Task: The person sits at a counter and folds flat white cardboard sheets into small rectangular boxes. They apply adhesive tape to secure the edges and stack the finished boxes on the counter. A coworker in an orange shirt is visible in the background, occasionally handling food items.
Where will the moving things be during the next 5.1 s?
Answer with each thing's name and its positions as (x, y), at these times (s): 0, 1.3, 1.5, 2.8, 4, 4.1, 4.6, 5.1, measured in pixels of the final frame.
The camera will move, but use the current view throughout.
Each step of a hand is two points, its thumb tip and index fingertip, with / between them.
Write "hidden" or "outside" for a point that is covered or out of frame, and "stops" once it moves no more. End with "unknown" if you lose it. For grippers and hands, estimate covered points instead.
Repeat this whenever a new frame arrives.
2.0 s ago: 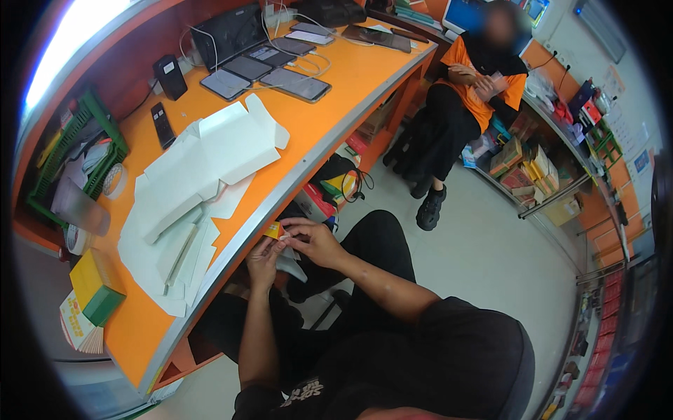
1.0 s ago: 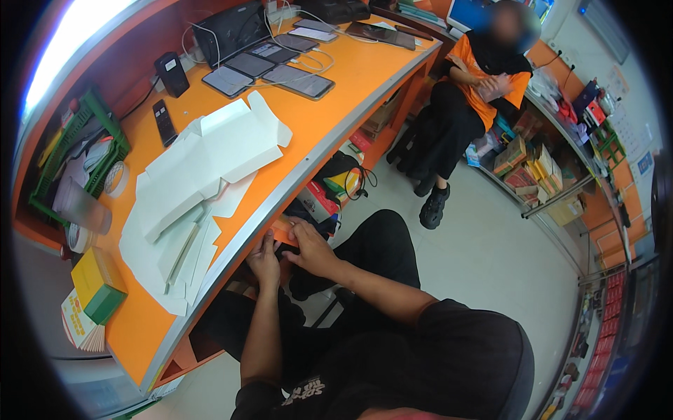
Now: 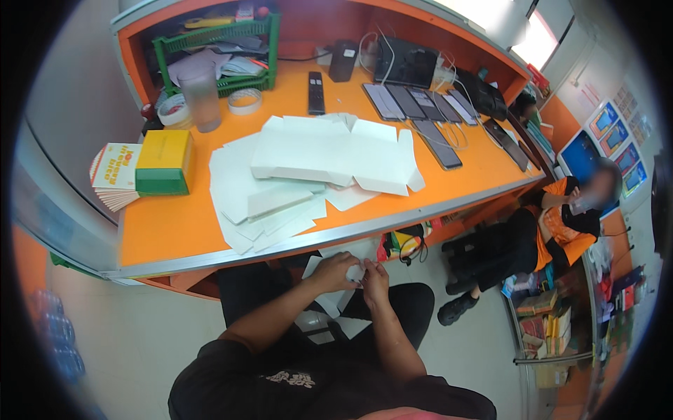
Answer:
yellow, green and white cardboard food box: (342, 275) (336, 279) (338, 276) (341, 268) (353, 269) (355, 269) (338, 262) (324, 261)
left hand: (356, 281)/(357, 264) (347, 262)/(350, 257) (349, 260)/(352, 256) (323, 241)/(340, 243) (351, 261)/(349, 259) (352, 262)/(349, 259) (356, 265)/(357, 262) (350, 265)/(351, 261)
right hand: (367, 261)/(367, 264) (356, 259)/(358, 258) (357, 260)/(360, 260) (355, 276)/(363, 256) (368, 262)/(367, 261) (370, 261)/(369, 260) (366, 265)/(368, 260) (363, 267)/(359, 263)

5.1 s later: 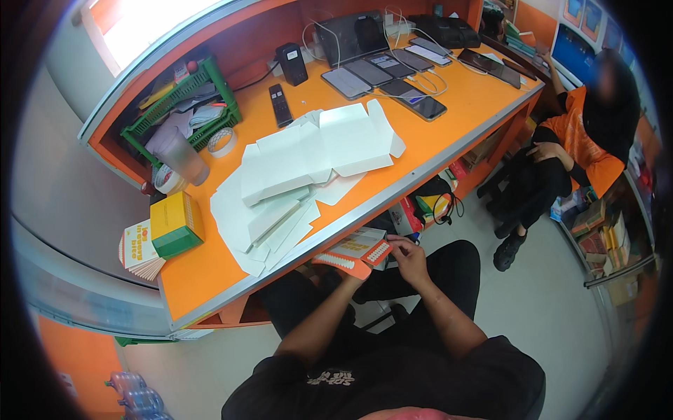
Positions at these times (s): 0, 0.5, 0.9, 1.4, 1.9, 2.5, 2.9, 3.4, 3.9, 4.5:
yellow, green and white cardboard food box: (355, 252) (385, 252) (382, 259) (377, 257) (381, 267) (374, 265) (401, 262) (395, 302) (362, 278) (361, 275)
left hand: (382, 248)/(383, 243) (395, 268)/(395, 259) (372, 236)/(373, 236) (378, 241)/(374, 234) (385, 244)/(384, 235) (382, 243)/(386, 237) (393, 292)/(401, 280) (381, 299)/(378, 292) (347, 258)/(345, 262) (352, 265)/(351, 266)
right hand: (393, 246)/(389, 243) (393, 243)/(397, 235) (391, 246)/(393, 240) (388, 240)/(389, 236) (389, 240)/(389, 233) (390, 245)/(389, 240) (400, 229)/(399, 226) (370, 266)/(366, 260) (372, 274)/(373, 268) (370, 274)/(371, 268)

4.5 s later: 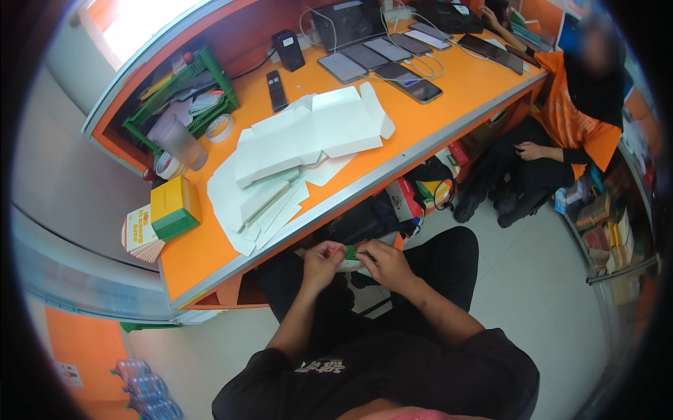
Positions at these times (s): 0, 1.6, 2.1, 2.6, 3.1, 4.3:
yellow, green and white cardboard food box: (353, 258) (368, 243) (369, 266) (384, 276) (383, 278) (314, 279)
left hand: (344, 249)/(344, 249) (354, 237)/(349, 229) (358, 232)/(359, 230) (371, 234)/(368, 248) (362, 233)/(371, 247) (235, 246)/(262, 236)
right hand: (361, 257)/(362, 251) (370, 238)/(365, 237) (396, 220)/(393, 216) (396, 221)/(403, 236) (398, 221)/(407, 240) (364, 310)/(334, 245)

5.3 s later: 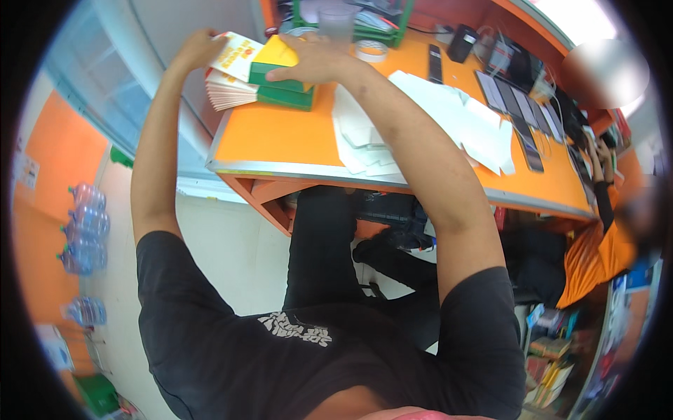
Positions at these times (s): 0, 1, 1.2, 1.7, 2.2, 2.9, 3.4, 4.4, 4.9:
yellow, green and white cardboard food box: (258, 61) (271, 69) (270, 73) (270, 87) (270, 80) (270, 70) stops
yellow, green and white cardboard food box: (457, 118) (457, 118) (457, 118) (457, 118) hidden hidden (453, 260) (396, 253) (379, 256)
left hand: (226, 36)/(217, 37) (233, 42)/(225, 39) (235, 53)/(226, 52) (255, 74)/(258, 65) (270, 46)/(284, 58) (246, 35)/(241, 28) (476, 250)/(478, 237) (426, 248)/(423, 241) (421, 243)/(420, 242)
right hand: (270, 83)/(284, 34) (290, 82)/(283, 38) (285, 88)/(284, 45) (267, 87)/(278, 51) (311, 51)/(327, 48) (459, 80)/(459, 66) (492, 270)/(501, 267) (428, 247)/(430, 245) (421, 248)/(429, 247)

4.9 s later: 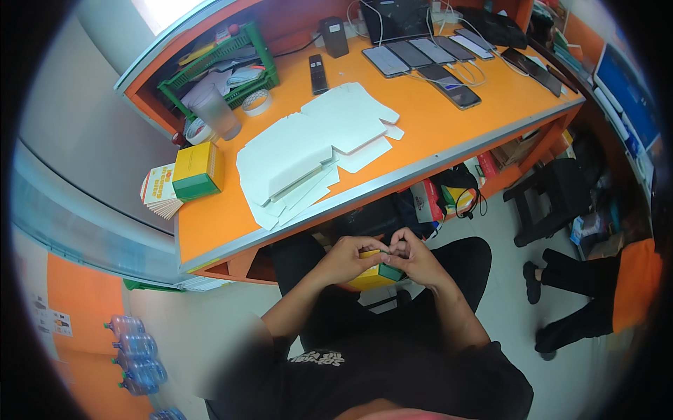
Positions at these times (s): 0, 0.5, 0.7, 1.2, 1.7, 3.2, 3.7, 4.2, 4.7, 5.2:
yellow, green and white cardboard food box: (372, 272) (393, 233) (382, 232) (377, 251) (371, 221) (393, 224) (385, 238) (380, 226) (410, 241) (434, 258)
left hand: (383, 251)/(385, 248) (375, 236)/(379, 234) (381, 236)/(380, 229) (387, 239)/(385, 231) (389, 238)/(389, 232) (407, 254)/(408, 238) (399, 239)/(402, 235) (390, 243)/(395, 236) (416, 230)/(430, 230) (422, 229)/(443, 235)
right hand: (386, 254)/(393, 250) (387, 258)/(399, 246) (396, 246)/(403, 237) (400, 234)/(398, 230) (396, 237)/(397, 231) (414, 235)/(414, 235) (408, 237)/(409, 233) (403, 252)/(404, 237) (447, 263)/(462, 231) (472, 276)/(496, 241)

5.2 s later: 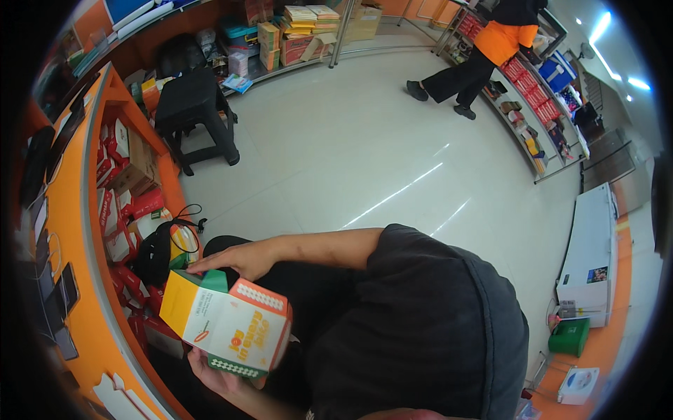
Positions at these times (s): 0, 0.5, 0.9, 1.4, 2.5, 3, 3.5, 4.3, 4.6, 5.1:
yellow, green and white cardboard food box: (225, 321) (183, 316) (196, 342) (205, 352) (221, 367) (213, 371) (204, 364) (198, 320) (202, 328) (219, 345)
left hand: (194, 351)/(195, 328) (217, 318)/(202, 297) (196, 328)/(201, 320) (200, 330)/(202, 329) (210, 338)/(204, 335) (200, 338)/(197, 331) (196, 329)/(193, 323) (204, 332)/(203, 322) (184, 340)/(181, 327) (196, 338)/(191, 333)
right hand: (232, 294)/(190, 269) (210, 291)/(202, 271) (225, 321)/(212, 313) (199, 326)/(197, 317) (205, 333)/(197, 328) (205, 335)/(196, 329) (202, 332)/(196, 328) (214, 322)/(187, 310) (201, 327)/(188, 320) (199, 335)/(197, 331)

